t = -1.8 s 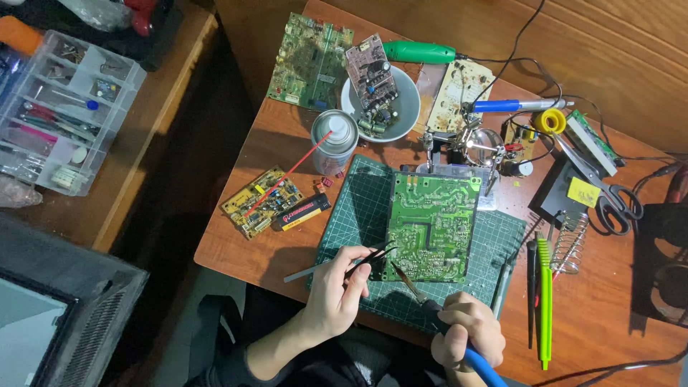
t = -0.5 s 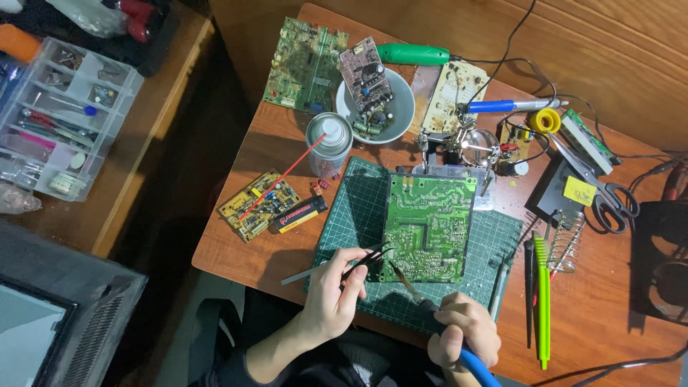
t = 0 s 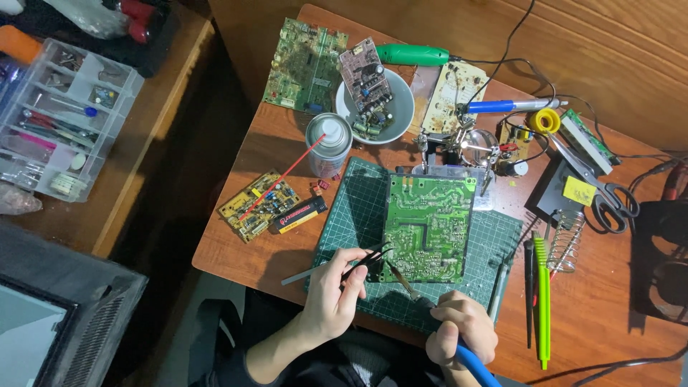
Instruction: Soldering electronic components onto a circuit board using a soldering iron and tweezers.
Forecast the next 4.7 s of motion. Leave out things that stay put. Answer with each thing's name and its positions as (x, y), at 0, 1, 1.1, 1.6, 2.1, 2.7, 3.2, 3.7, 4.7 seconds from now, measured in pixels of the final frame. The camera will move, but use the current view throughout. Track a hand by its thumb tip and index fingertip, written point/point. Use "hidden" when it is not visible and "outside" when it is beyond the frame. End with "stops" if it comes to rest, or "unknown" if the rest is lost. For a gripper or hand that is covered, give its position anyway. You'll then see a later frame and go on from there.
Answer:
blue-handled soldering iron with dark grip: (431, 312) (430, 311) (429, 311) (435, 314) (467, 331) (487, 342) (468, 335) (461, 334) (442, 318)
left hand: (362, 269)/(368, 257) (363, 270)/(369, 258) (363, 270)/(369, 258) (363, 269)/(370, 257) (364, 272)/(370, 261) (364, 276)/(354, 292) (375, 275)/(383, 259) (374, 274)/(378, 262) (369, 271)/(377, 254)
right hand: (450, 319)/(434, 316) (453, 320)/(436, 319) (450, 320)/(434, 318) (462, 324)/(445, 317) (503, 351)/(478, 336) (531, 372)/(500, 349) (501, 354)/(476, 338) (493, 349)/(470, 336) (460, 326)/(443, 320)

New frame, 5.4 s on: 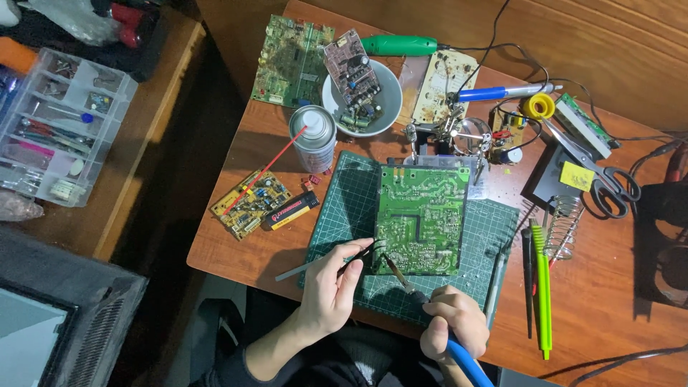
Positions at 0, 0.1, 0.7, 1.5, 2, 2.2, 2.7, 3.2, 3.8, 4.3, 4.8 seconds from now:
right hand: (438, 316)/(426, 310) (441, 321)/(427, 313) (442, 320)/(428, 314) (440, 317)/(427, 309) (444, 319)/(430, 310) (443, 318)/(428, 309) (443, 319)/(430, 309) (444, 319)/(431, 311) (448, 323)/(432, 312) stops

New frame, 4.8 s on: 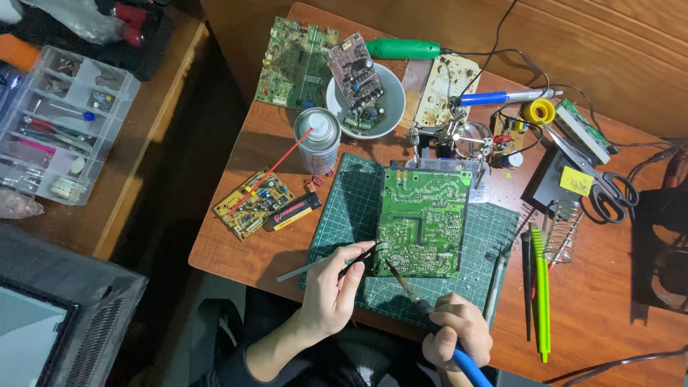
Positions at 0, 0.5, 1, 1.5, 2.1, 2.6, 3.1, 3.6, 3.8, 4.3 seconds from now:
blue-handled soldering iron with dark grip: (428, 311) (422, 307) (421, 307) (422, 309) (417, 305) (416, 303) (415, 303) (435, 314) (428, 314) (424, 311)
right hand: (450, 328)/(433, 317) (442, 325)/(427, 314) (441, 326)/(427, 312) (442, 329)/(429, 316) (437, 321)/(423, 313) (436, 318)/(421, 309) (433, 321)/(420, 307) (463, 332)/(445, 319) (450, 335)/(435, 322) (445, 332)/(429, 318)

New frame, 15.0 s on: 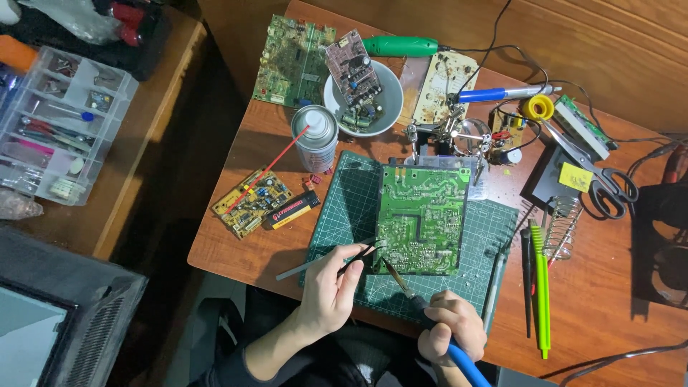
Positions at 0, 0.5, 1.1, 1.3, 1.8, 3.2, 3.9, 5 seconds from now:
blue-handled soldering iron with dark grip: (421, 306) (426, 304) (427, 303) (428, 303) (430, 303) (432, 308) (433, 303) (439, 303)
right hand: (442, 326)/(428, 312) (448, 318)/(432, 311) (453, 311)/(434, 309) (454, 308)/(436, 307) (456, 310)/(438, 308) (460, 321)/(442, 315) (461, 312)/(442, 306) (468, 312)/(448, 308)

